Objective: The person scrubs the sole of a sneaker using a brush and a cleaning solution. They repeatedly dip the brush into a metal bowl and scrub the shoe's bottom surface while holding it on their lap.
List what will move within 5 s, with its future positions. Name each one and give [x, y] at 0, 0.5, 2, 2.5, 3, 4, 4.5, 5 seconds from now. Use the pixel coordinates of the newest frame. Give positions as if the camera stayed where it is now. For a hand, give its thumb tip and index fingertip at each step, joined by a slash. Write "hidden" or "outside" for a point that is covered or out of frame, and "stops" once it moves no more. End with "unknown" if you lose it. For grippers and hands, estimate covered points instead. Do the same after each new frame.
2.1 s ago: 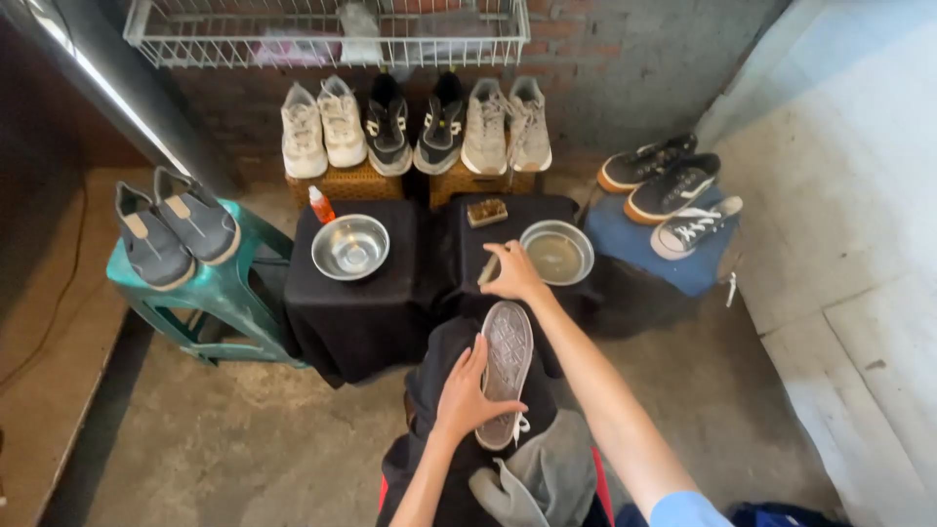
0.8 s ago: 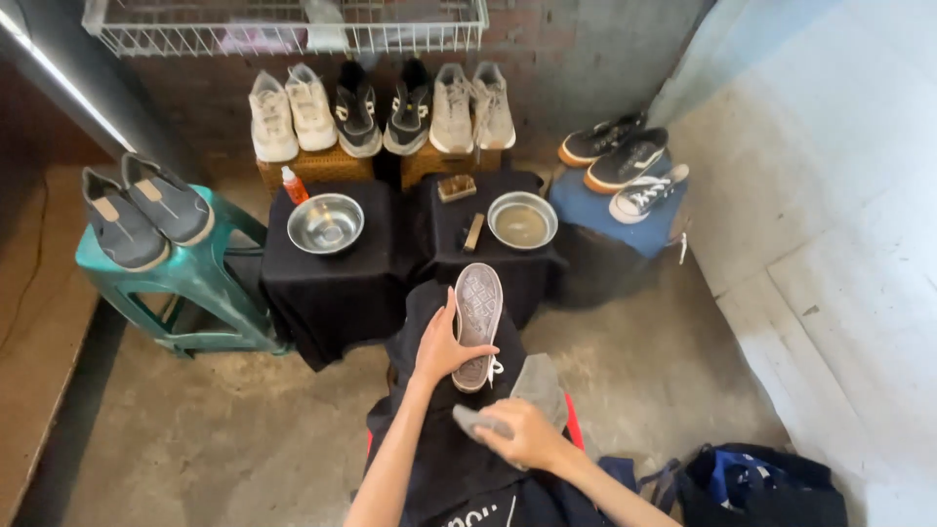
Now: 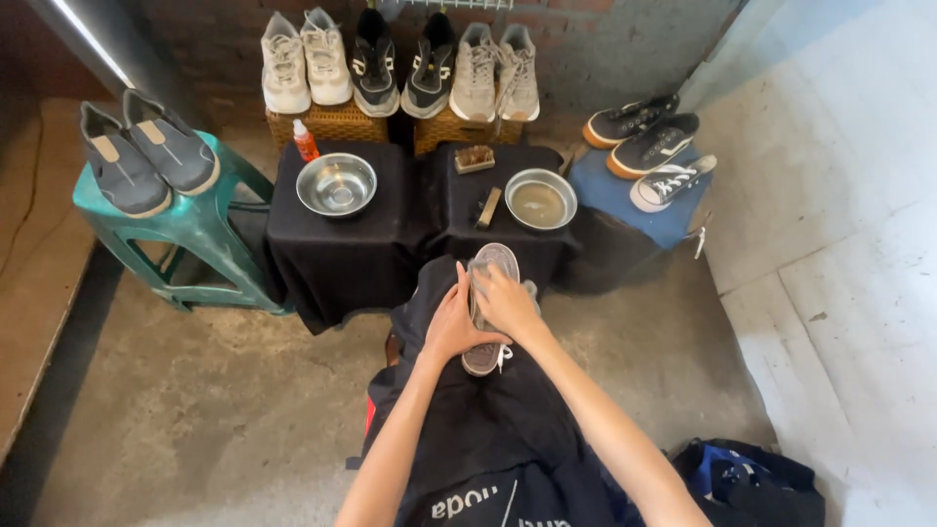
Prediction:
grey cloth: [527, 299] [526, 322] [528, 303] [502, 330] [508, 286] [511, 286] [535, 314] [505, 295]
right hand: [475, 291]/[472, 274] [503, 270]/[500, 257] [524, 271]/[525, 257] [492, 344]/[495, 325] [501, 294]/[506, 274] [503, 292]/[504, 274] [508, 274]/[493, 264] [507, 305]/[494, 294]

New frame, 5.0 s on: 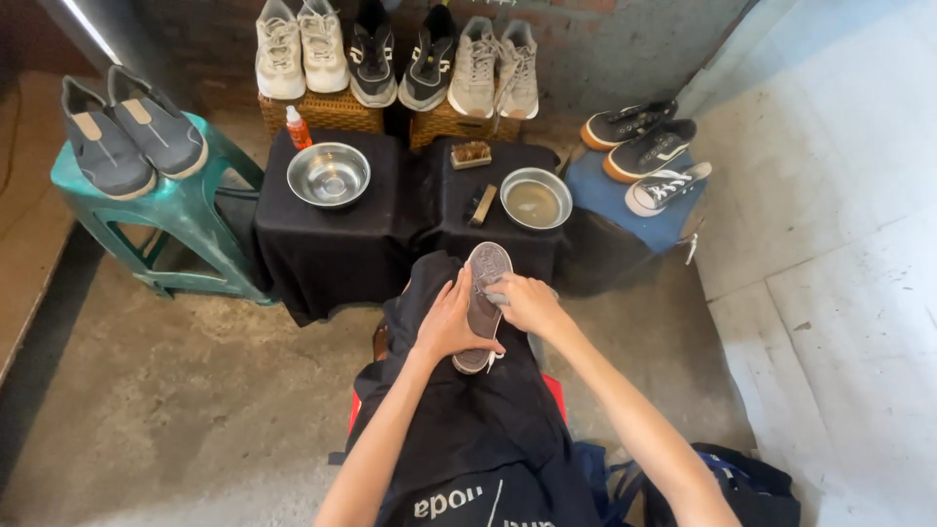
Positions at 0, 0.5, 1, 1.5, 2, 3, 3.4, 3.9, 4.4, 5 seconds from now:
grey cloth: [498, 294] [494, 292] [523, 278] [521, 314] [521, 321] [494, 251] [528, 319] [491, 287] [485, 277] [488, 280]
right hand: [500, 305]/[487, 293] [488, 299]/[480, 287] [468, 256]/[479, 244] [484, 244]/[484, 237] [474, 286]/[472, 284] [489, 261]/[492, 251] [510, 290]/[504, 278] [490, 296]/[479, 273] [479, 283]/[473, 261] [486, 290]/[477, 265]

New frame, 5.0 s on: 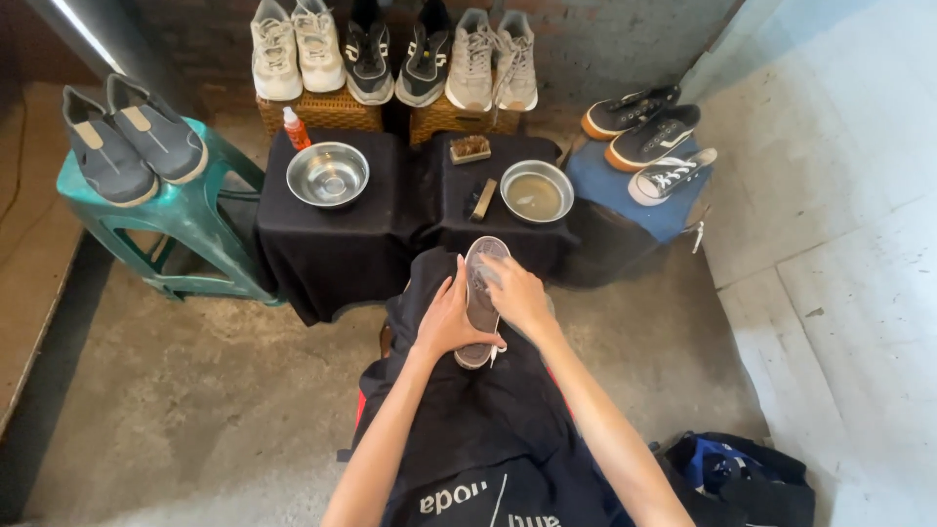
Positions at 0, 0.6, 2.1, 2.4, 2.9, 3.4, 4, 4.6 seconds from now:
grey cloth: [490, 274] [489, 294] [496, 258] [506, 297] [497, 268] [514, 285] [530, 305] [524, 303]
right hand: [489, 284]/[479, 259] [492, 307]/[484, 293] [479, 267]/[488, 253] [494, 297]/[498, 282] [488, 269]/[490, 259] [494, 242]/[491, 234] [517, 258]/[522, 255] [518, 262]/[517, 260]

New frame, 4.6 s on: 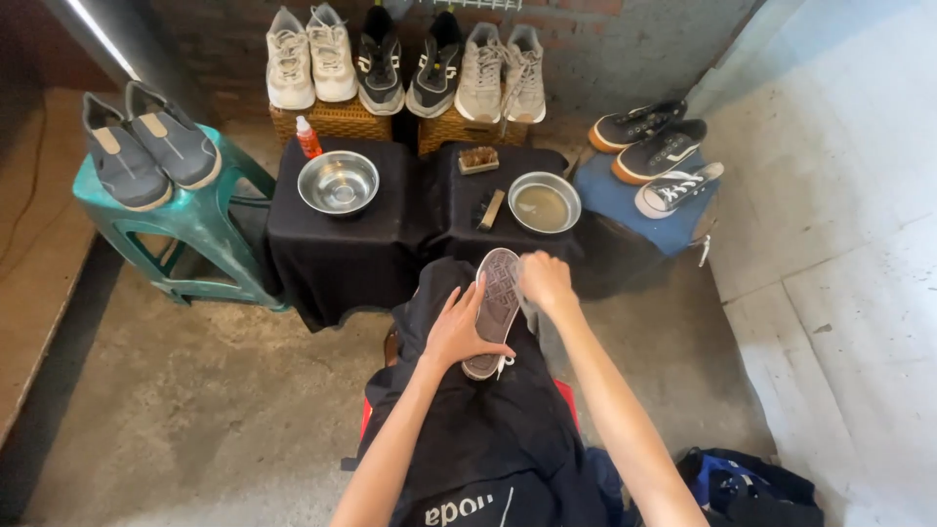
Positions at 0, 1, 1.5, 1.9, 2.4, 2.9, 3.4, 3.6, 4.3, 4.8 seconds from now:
black canvas sneaker with brown sole: [493, 312] [491, 313] [492, 314] [491, 310] [491, 312] [490, 315] [512, 255] [514, 289] [497, 308] [479, 299]
grey cloth: [531, 312] [510, 261] [512, 327] [491, 313] [533, 360] [523, 389] [502, 397] stops
left hand: [518, 364]/[486, 273] [517, 365]/[476, 268] [516, 366]/[477, 268] [510, 365]/[474, 267] [513, 349]/[468, 266] [521, 306]/[491, 243] [545, 294]/[583, 296] [535, 351]/[560, 358] [492, 274]/[483, 229] [484, 272]/[475, 226]
right hand: [526, 271]/[525, 269] [506, 268]/[510, 253] [504, 314]/[493, 300] [490, 322]/[481, 305] [529, 358]/[520, 342] [453, 437]/[444, 402] [584, 279]/[559, 273] [547, 284]/[531, 268] [504, 286]/[494, 284] [486, 281]/[499, 245]

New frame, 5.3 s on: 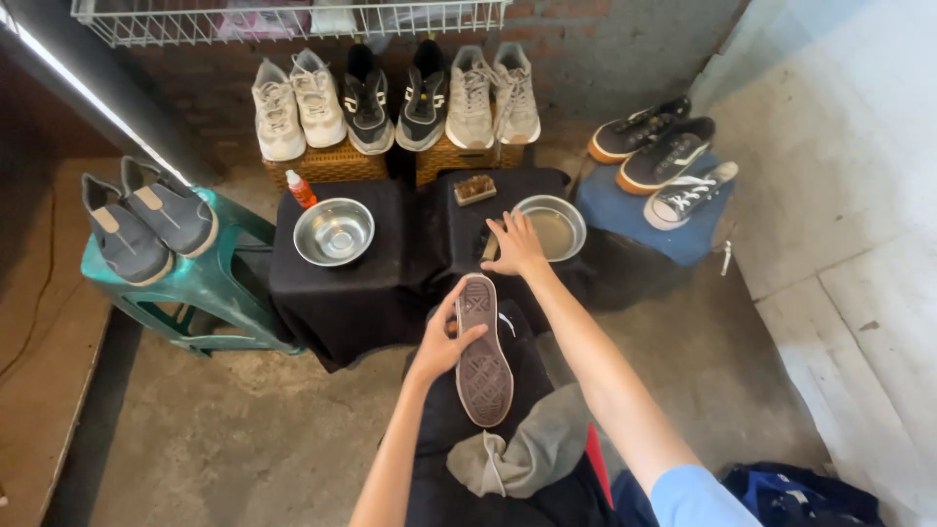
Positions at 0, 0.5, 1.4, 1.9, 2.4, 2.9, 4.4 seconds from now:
black canvas sneaker with brown sole: [482, 350] [483, 348] [485, 352] [488, 352] [496, 356] [500, 363] [503, 377]
narrow wooden brush with black bristles: [490, 244] [490, 225] [547, 222] [550, 224] [562, 219] [525, 320] [498, 353]
left hand: [486, 328]/[463, 278] [483, 326]/[458, 285] [485, 337]/[464, 292] [488, 338]/[466, 293] [499, 342]/[481, 294] [513, 358]/[489, 306] [518, 374]/[490, 318]
right hand: [481, 269]/[488, 221] [479, 249]/[491, 204] [527, 232]/[560, 203] [533, 236]/[562, 202] [547, 224]/[578, 200] [516, 343]/[532, 289] [495, 375]/[487, 326]

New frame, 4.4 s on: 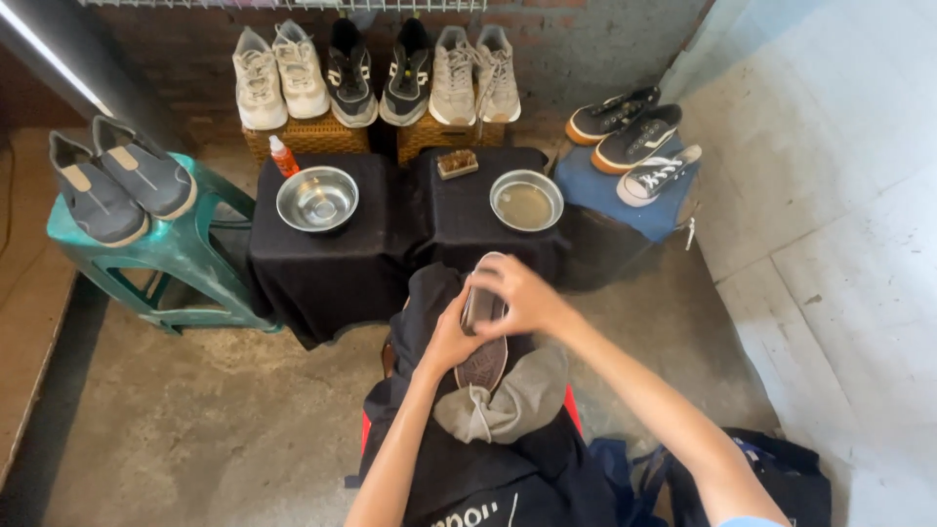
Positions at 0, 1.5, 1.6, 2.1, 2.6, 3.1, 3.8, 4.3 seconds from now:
narrow wooden brush with black bristles: [480, 303] [483, 298] [514, 250] [514, 255] [511, 274] [506, 292] [501, 287] [504, 271]
left hand: [498, 330]/[470, 279] [503, 333]/[467, 275] [502, 334]/[465, 275] [502, 333]/[467, 273] [504, 340]/[473, 277] [504, 352]/[472, 278] stops
right hand: [476, 330]/[469, 282] [484, 320]/[481, 269] [499, 272]/[511, 229] [499, 276]/[515, 236] [497, 301]/[503, 257] [502, 323]/[500, 276] [498, 317]/[495, 272] [491, 294]/[495, 253]

